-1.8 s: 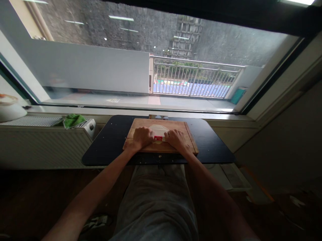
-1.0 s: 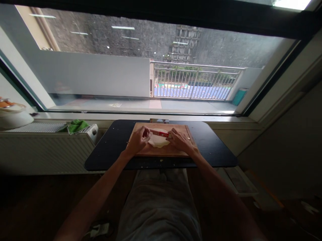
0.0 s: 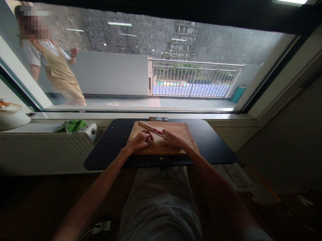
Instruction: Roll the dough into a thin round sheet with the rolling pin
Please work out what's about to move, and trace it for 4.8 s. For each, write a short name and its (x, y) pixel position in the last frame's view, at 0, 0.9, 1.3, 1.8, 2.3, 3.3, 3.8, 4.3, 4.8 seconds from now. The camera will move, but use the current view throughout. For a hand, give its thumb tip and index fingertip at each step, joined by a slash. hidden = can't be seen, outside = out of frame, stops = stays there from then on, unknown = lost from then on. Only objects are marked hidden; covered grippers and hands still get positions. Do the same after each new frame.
left hand: (154, 142)/(153, 142) (155, 142)/(158, 147) (154, 146)/(158, 149) (159, 143)/(159, 147) (158, 141)/(160, 143) (161, 141)/(162, 144) (159, 147)/(161, 145) (156, 142)/(157, 144) (155, 143)/(157, 145)

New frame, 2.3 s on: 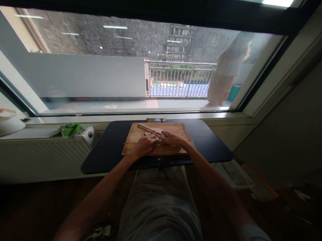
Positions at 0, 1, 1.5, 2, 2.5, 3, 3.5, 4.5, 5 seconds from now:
wooden rolling pin with red label: (156, 133) (157, 133) (157, 133) (156, 133) (155, 134) (154, 134) (157, 133) (159, 139) (160, 143)
left hand: (155, 142)/(157, 144) (158, 142)/(160, 144) (157, 148)/(159, 146) (153, 143)/(155, 145) (152, 144)/(155, 146) (151, 140)/(150, 142) (148, 124)/(149, 121) (147, 133)/(151, 129) (145, 140)/(149, 135)
right hand: (159, 143)/(160, 138) (159, 142)/(160, 138) (160, 142)/(160, 138) (159, 143)/(159, 137) (158, 144)/(158, 138) (154, 143)/(156, 138) (165, 133)/(163, 134) (172, 135)/(170, 128) (173, 138)/(171, 131)

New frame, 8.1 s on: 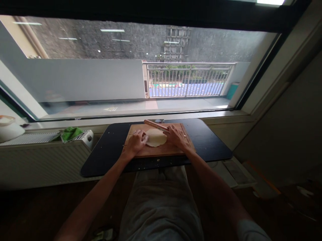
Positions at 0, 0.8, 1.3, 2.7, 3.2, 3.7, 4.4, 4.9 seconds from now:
wooden rolling pin with red label: (162, 128) (164, 127) (155, 133) (158, 136) (158, 135) (159, 139) (158, 137) (156, 140)
left hand: (147, 136)/(146, 136) (150, 132)/(151, 129) (146, 123)/(147, 125) (147, 132)/(146, 133) (150, 131)/(149, 122) (150, 133)/(149, 127) (149, 133)/(148, 125) (148, 137)/(148, 131)
right hand: (164, 132)/(167, 130) (164, 135)/(166, 133) (159, 135)/(161, 133) (168, 131)/(169, 135) (167, 129)/(164, 123) (167, 133)/(166, 123) (166, 132)/(168, 124) (165, 135)/(166, 125)

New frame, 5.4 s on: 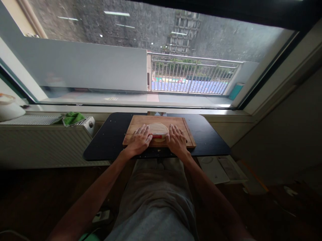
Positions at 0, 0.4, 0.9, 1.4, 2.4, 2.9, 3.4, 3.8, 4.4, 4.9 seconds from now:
wooden rolling pin with red label: (158, 137) (158, 131) (158, 136) (159, 129) stops
left hand: (150, 135)/(150, 127) (153, 124)/(150, 118) (152, 128)/(149, 124) (153, 121)/(149, 117) (153, 120)/(149, 120) (152, 127)/(150, 124) (152, 120)/(150, 114) (148, 124)/(146, 116) (140, 116)/(138, 109) (149, 115)/(148, 110)
right hand: (167, 133)/(169, 122) (167, 126)/(168, 119) (166, 134)/(168, 126) (165, 121)/(165, 116) (164, 118)/(168, 111) (166, 127)/(167, 118) (164, 121)/(164, 114) (153, 122)/(154, 115) (154, 122)/(153, 116) (151, 125)/(151, 118)

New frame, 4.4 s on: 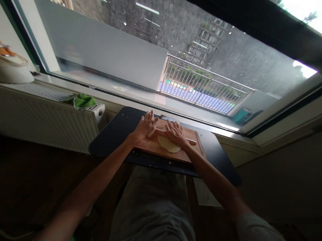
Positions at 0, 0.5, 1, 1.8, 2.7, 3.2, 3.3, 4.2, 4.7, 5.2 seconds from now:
left hand: (156, 120)/(155, 111) (165, 121)/(164, 115) (164, 122)/(165, 115) (157, 129)/(157, 128) (162, 129)/(158, 131) (162, 127)/(157, 130) (163, 126)/(157, 128) (164, 127)/(158, 129) (165, 124)/(159, 127) (163, 132)/(159, 136)
right hand: (167, 129)/(167, 121) (164, 131)/(164, 123) (164, 133)/(166, 124) (173, 135)/(175, 130) (179, 135)/(178, 138) (178, 131)/(178, 135) (178, 128)/(178, 132) (178, 131)/(178, 135) (178, 123)/(177, 130) (179, 137)/(178, 142)

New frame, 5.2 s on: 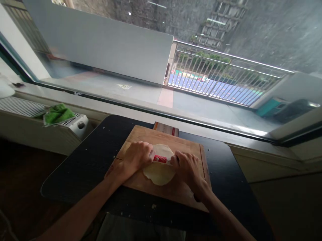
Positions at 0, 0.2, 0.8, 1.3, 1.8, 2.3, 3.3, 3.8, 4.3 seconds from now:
wooden rolling pin with red label: (162, 159) (162, 152) (164, 148) (159, 159) (162, 148) (160, 154) (163, 144) (160, 152) (163, 140)
left hand: (152, 149)/(147, 154) (155, 142)/(148, 147) (156, 132)/(150, 137) (151, 147)/(146, 151) (154, 133)/(149, 139) (152, 143)/(148, 149) (158, 127)/(154, 129) (153, 142)/(149, 147) (157, 125)/(153, 128)
right hand: (173, 156)/(173, 162) (175, 142)/(174, 150) (177, 135)/(176, 140) (175, 152)/(173, 157) (176, 139)/(174, 146) (173, 149)/(172, 154) (175, 131)/(174, 136) (171, 149)/(170, 154) (174, 130)/(173, 135)

